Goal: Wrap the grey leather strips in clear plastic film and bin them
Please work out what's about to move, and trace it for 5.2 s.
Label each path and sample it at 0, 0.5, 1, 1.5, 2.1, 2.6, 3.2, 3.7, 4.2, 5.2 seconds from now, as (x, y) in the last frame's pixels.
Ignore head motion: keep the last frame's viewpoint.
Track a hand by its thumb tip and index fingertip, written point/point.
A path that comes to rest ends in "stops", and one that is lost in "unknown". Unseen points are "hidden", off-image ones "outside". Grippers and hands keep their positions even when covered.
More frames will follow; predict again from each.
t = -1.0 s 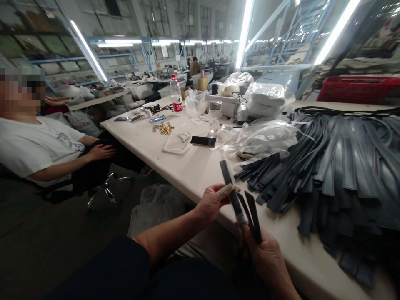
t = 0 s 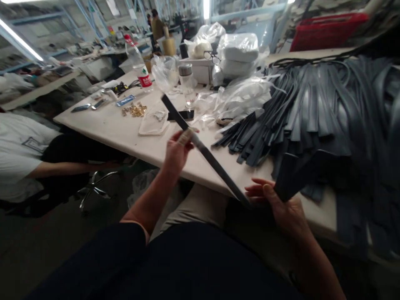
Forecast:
grey leather strip: (216, 165) (183, 139) (202, 143) (218, 158) (228, 165) (218, 149) (270, 179) outside hidden hidden
bunch of grey leather strips: (291, 182) (283, 218) (228, 159) (232, 130) (234, 152) (250, 174) outside hidden hidden (283, 194)
clear plastic film sleeve: (205, 152) (175, 126) (196, 125) (217, 138) (223, 137) (210, 136) (257, 165) outside hidden hidden
left hand: (193, 131)/(192, 133) (160, 94)/(160, 99) (186, 84)/(186, 91) (220, 101)/(218, 109) (222, 105)/(220, 113) (191, 88)/(190, 93) (222, 114)/(224, 114) outside outside (237, 171)/(239, 178)
right hand: (264, 187)/(253, 183) (261, 215)/(253, 211) (218, 162)/(212, 166) (213, 135)/(212, 140) (220, 155)/(219, 164) (238, 189)/(228, 191) (352, 282)/(334, 275) unknown

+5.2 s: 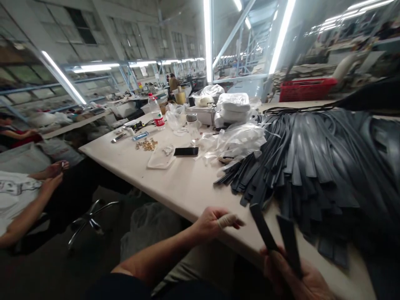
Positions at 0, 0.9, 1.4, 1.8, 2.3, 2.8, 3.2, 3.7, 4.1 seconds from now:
grey leather strip: (267, 239) (287, 221) (238, 202) (248, 206) (260, 212) (282, 258) (278, 260) (281, 264) (276, 263)
bunch of grey leather strips: (291, 248) (306, 223) (246, 206) (258, 213) (271, 221) (313, 277) (296, 273) (296, 272) (307, 286)
clear plastic film sleeve: hidden (244, 172) (245, 186) (249, 188) (259, 192) (253, 182) (255, 185) (251, 198) (238, 187)
left hand: (237, 215)/(241, 223) (232, 194)/(229, 199) (233, 223)/(226, 226) (244, 226)/(243, 231) (264, 247)/(261, 253) (251, 197)/(255, 207) (256, 201)/(260, 212) (270, 227)/(269, 229) (260, 216)/(264, 220)
right hand: (273, 243)/(267, 247) (283, 223)/(268, 227) (238, 208)/(235, 209) (246, 212)/(242, 214) (257, 216)/(251, 216) (291, 270)/(286, 292) (284, 270)/(280, 289) (282, 265)/(277, 281) (287, 277)/(274, 283)

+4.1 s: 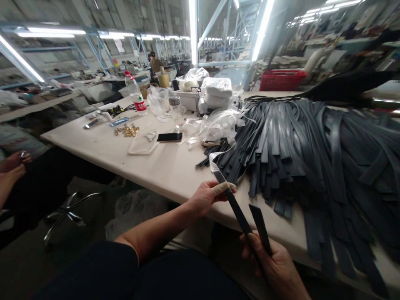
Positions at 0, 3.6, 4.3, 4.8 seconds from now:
grey leather strip: (242, 221) (200, 229) (267, 272) (275, 265)
bunch of grey leather strips: (262, 233) hidden outside outside
clear plastic film sleeve: (216, 165) (200, 229) (267, 272) (268, 258)
left hand: (232, 186)/(236, 190) (180, 161)/(188, 158) (252, 255)/(255, 241) (259, 249)/(259, 252)

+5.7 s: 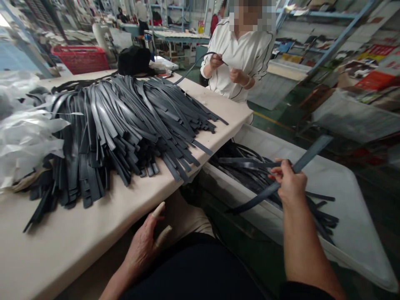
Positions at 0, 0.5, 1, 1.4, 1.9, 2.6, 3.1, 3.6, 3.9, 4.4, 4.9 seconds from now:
grey leather strip: (241, 163) (271, 181) (254, 174) hidden hidden hidden hidden hidden hidden hidden hidden
grey leather strip: hidden hidden hidden hidden (117, 216) (120, 174) (120, 179) (61, 211) (38, 222) (44, 204) (63, 195)
bunch of grey leather strips: (297, 168) (361, 205) (298, 173) (178, 169) (177, 171) (135, 169) (133, 172) (73, 195) (48, 204) (53, 193) (83, 188)
clear plastic film sleeve: (238, 163) (264, 179) (254, 174) hidden hidden hidden hidden hidden hidden hidden hidden
clear plastic film sleeve: hidden hidden hidden hidden hidden outside outside outside (1, 182) (4, 236) (11, 235)
left hand: (165, 226)/(162, 205) (164, 231)/(164, 212) (173, 222)/(172, 204) (191, 218)/(188, 210) (131, 215)/(143, 207) (1, 205)/outside outside (29, 251)/(32, 262) (47, 248)/(46, 260) outside (79, 219)/(94, 218)
right hand: (278, 158)/(274, 160) (352, 194)/(356, 193) (301, 156)/(284, 155) (175, 162)/(156, 171) (157, 173)/(153, 171) (119, 189)/(126, 192) (120, 194)/(126, 195) (58, 219)/(70, 227) (20, 234)/(44, 230) (37, 218)/(58, 215) (67, 206)/(81, 204)

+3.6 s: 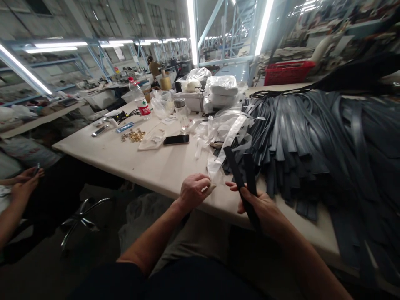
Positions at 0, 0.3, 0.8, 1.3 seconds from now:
grey leather strip: (239, 182) (228, 177) (238, 171) (251, 176)
bunch of grey leather strips: (251, 179) (238, 173) (246, 170) (265, 183)
clear plastic film sleeve: (224, 150) (228, 146) (218, 172) (221, 174)
left hand: (214, 185)/(209, 190) (216, 190)/(210, 194) (212, 178)/(210, 172) (251, 199)/(248, 204)
right hand: (240, 187)/(231, 193) (227, 179)/(221, 181) (237, 178)/(232, 180) (257, 188)/(247, 187)

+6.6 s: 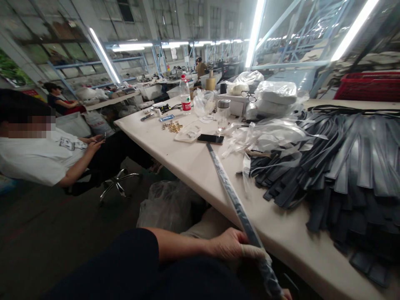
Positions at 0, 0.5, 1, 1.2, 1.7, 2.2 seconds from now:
grey leather strip: (245, 223) (243, 221) (273, 283) outside (304, 297) (313, 299)
bunch of grey leather strips: hidden hidden outside outside (384, 286) outside
clear plastic film sleeve: (245, 223) (253, 237) (282, 288) outside outside outside
left hand: (270, 260)/(267, 258) (207, 149)/(211, 147) (256, 188)/(261, 192) (287, 220)/(295, 231) (335, 299)/(314, 294) outside

